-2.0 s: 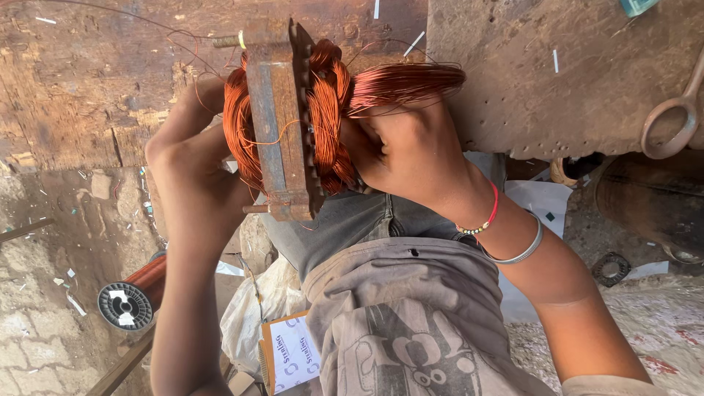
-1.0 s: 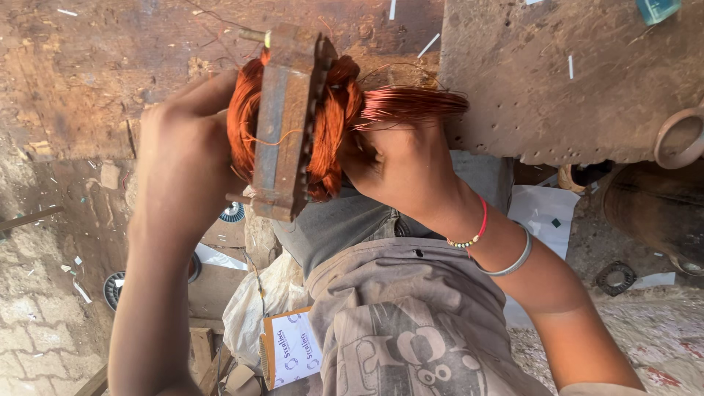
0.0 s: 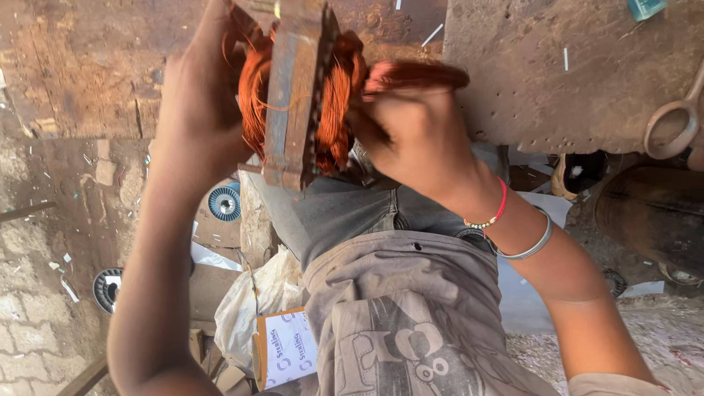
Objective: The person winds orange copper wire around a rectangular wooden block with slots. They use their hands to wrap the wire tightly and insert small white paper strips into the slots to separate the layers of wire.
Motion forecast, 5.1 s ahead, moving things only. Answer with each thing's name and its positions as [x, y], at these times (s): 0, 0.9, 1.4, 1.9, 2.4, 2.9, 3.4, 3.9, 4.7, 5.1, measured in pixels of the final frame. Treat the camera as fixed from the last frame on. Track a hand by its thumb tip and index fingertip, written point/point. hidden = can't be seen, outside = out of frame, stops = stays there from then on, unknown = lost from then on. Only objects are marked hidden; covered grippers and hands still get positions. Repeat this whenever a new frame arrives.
loose copper wire coil: [416, 76] [415, 86] [411, 87] [422, 75] [411, 81] [407, 81] [412, 92] stops
small white paper strip: outside outside outside outside outside outside outside outside [409, 211] [401, 216]
left hand: [293, 86]/[255, 25] [294, 88]/[285, 41] [293, 89]/[284, 35] [291, 82]/[263, 59] [297, 88]/[267, 56] [291, 82]/[259, 51] [289, 84]/[264, 55] [227, 118]/[176, 109] [400, 215]/[400, 203] [384, 219]/[381, 209]
right hand: [350, 112]/[370, 123] [361, 121]/[356, 120] [356, 100]/[365, 111] [385, 123]/[396, 137] [361, 104]/[368, 96] [360, 99]/[358, 95] [377, 135]/[369, 134] [486, 69]/outside [419, 208]/[418, 200] [404, 219]/[402, 206]

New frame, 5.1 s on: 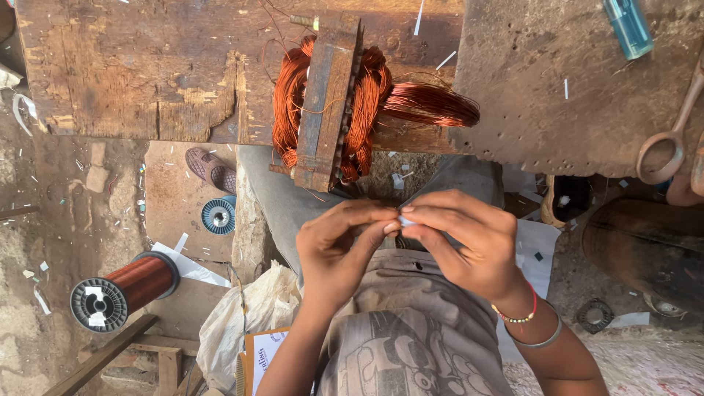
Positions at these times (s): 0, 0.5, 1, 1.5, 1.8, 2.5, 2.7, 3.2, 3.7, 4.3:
slotted block with copper windings: [328, 107] [328, 107] [337, 109] [336, 109] [335, 112] [340, 107] [341, 107] [343, 107] [340, 104] [339, 111]
loose copper wire coil: [431, 105] [431, 105] [431, 105] [431, 105] [431, 105] [431, 105] [431, 105] [431, 105] [431, 105] [439, 118]
small white paper strip: [405, 221] [393, 157] hidden hidden hidden hidden hidden hidden hidden hidden
left hand: [388, 224]/[387, 214] [262, 182]/[239, 151] [284, 123]/[273, 71] [318, 108]/[285, 72] [322, 106]/[286, 76] [313, 104]/[288, 62] [288, 103]/[285, 69] [315, 94]/[297, 79] [309, 93]/[292, 68] [335, 202]/[303, 137]
right hand: [409, 224]/[408, 210] [412, 158]/[412, 149] [398, 127]/[393, 124] [411, 128]/[402, 122] [407, 124]/[401, 118] [394, 132]/[395, 133] [396, 131]/[405, 137] [395, 133]/[402, 136] [393, 128]/[393, 131] [412, 133]/[450, 39]

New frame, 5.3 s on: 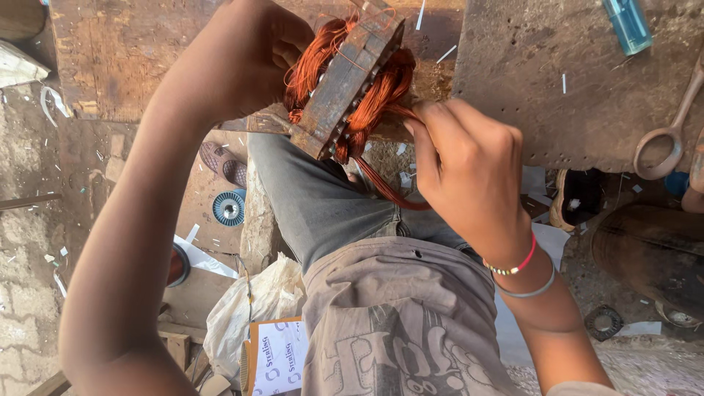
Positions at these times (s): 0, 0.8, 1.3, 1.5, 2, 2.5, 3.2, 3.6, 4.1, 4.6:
left hand: [307, 82]/[325, 55] [300, 84]/[314, 76] [302, 93]/[316, 76] [301, 91]/[321, 72] [315, 89]/[323, 80] [322, 100]/[330, 72] [321, 107]/[332, 71] [324, 105]/[332, 75] [316, 98]/[326, 67] [317, 99]/[322, 77]
right hand: [414, 120]/[417, 117] [392, 122]/[404, 121] [383, 113]/[381, 102] [387, 117]/[387, 109] [384, 118]/[384, 109] [384, 112]/[385, 104] [380, 114]/[386, 107] [372, 120]/[382, 105] [373, 118]/[380, 101] [381, 114]/[382, 102]

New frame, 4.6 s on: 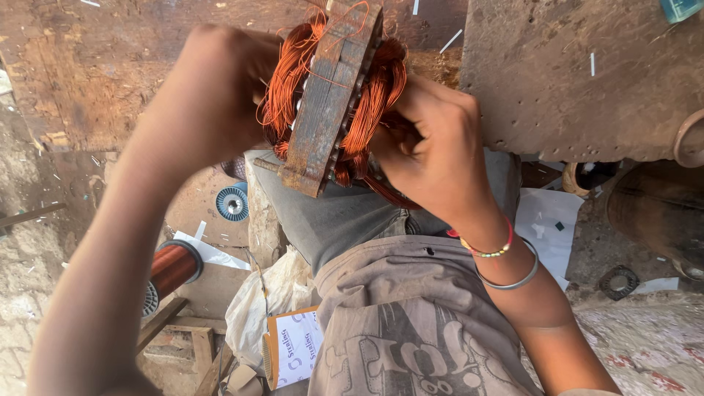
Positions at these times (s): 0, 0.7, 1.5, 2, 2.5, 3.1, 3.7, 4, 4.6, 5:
slotted block with copper windings: [332, 97] [337, 100] [336, 101] [340, 98] [334, 97] [331, 100] [337, 102] [354, 96] stops
loose copper wire coil: [391, 178] [389, 177] [389, 181] [389, 183] [389, 190] [384, 206] [391, 216] [403, 209] [395, 210] [392, 208]
left hand: [302, 111]/[304, 83] [300, 119]/[312, 79] [294, 110]/[306, 87] [318, 99]/[306, 94] [310, 107]/[305, 82] [272, 129]/[286, 109] [295, 114]/[297, 97] [313, 108]/[314, 88] [302, 98]/[315, 76] [324, 100]/[325, 84]
right hand: [376, 123]/[376, 110] [380, 127]/[379, 119] [369, 128]/[391, 131] [376, 128]/[394, 130] [398, 142]/[385, 143] [402, 161]/[376, 143] [395, 176]/[389, 165] [373, 167]/[387, 166] [389, 149]/[404, 160] [363, 143]/[382, 138]

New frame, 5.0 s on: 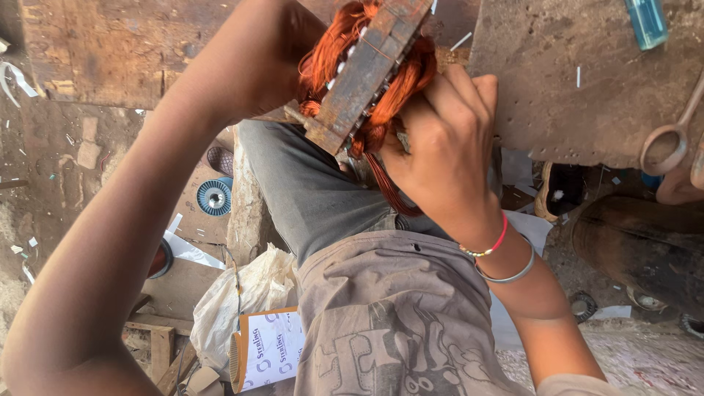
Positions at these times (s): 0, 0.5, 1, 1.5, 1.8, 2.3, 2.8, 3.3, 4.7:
loose copper wire coil: [391, 181] [391, 177] [405, 169] [406, 163] [413, 164] [430, 144] [407, 133] [393, 123] [428, 71]
left hand: [336, 79]/[338, 66] [338, 70]/[336, 67] [363, 162]/[316, 93] [347, 157]/[288, 83] [382, 202]/[394, 167] [404, 158]/[392, 150] [394, 169]/[386, 156] [372, 80]/[361, 61] [339, 95]/[359, 73]
right hand: [369, 119]/[387, 115] [392, 116]/[400, 114] [424, 152]/[412, 131] [410, 186]/[399, 171] [415, 192]/[421, 185] [499, 134]/[493, 105] [424, 127]/[403, 128] [406, 93]/[394, 112] [466, 79]/[454, 66]

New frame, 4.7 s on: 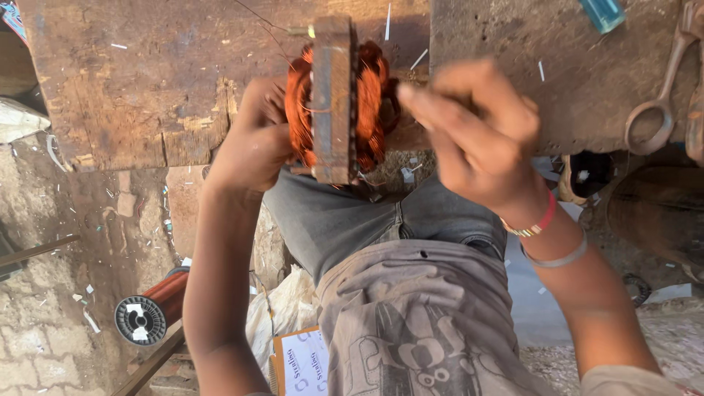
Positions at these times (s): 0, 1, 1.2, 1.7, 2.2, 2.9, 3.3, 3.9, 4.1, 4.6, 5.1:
slotted block with copper windings: [333, 101] [325, 110] [328, 109] [326, 110] [322, 108] [323, 109] [327, 111] [322, 111] stops
left hand: [321, 131]/[334, 110] [308, 101]/[311, 96] [299, 118]/[274, 102] [315, 114]/[319, 100] [317, 122]/[308, 95] [308, 121]/[309, 98] [336, 131]/[331, 96] [321, 127]/[316, 102] [325, 140]/[324, 101] [321, 130]/[317, 99] [320, 134]/[309, 107]
right hand: [428, 105]/[413, 97] [393, 117]/[395, 121] [393, 120]/[397, 122] [397, 123]/[399, 131] [391, 116]/[385, 116] [382, 123]/[386, 125] [393, 127]/[399, 126] [377, 114]/[377, 111] [384, 116]/[376, 114] [378, 124]/[393, 127] [375, 124]/[386, 119]

